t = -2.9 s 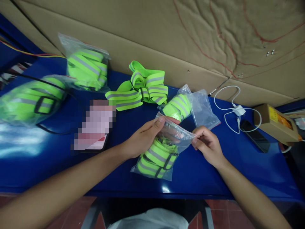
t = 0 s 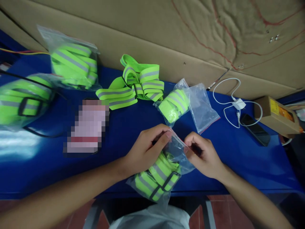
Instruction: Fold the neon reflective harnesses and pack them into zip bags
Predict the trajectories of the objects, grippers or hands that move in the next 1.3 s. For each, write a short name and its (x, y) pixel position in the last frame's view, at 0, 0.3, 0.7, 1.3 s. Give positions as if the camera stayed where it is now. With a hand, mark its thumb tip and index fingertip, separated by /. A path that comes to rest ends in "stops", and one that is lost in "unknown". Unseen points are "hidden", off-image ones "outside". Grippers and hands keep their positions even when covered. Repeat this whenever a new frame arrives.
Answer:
clear zip bag with folded neon harness: (161, 169) (163, 175) stops
left hand: (172, 133)/(173, 138) (175, 143)/(177, 148) (178, 146)/(177, 148) (175, 144)/(179, 147)

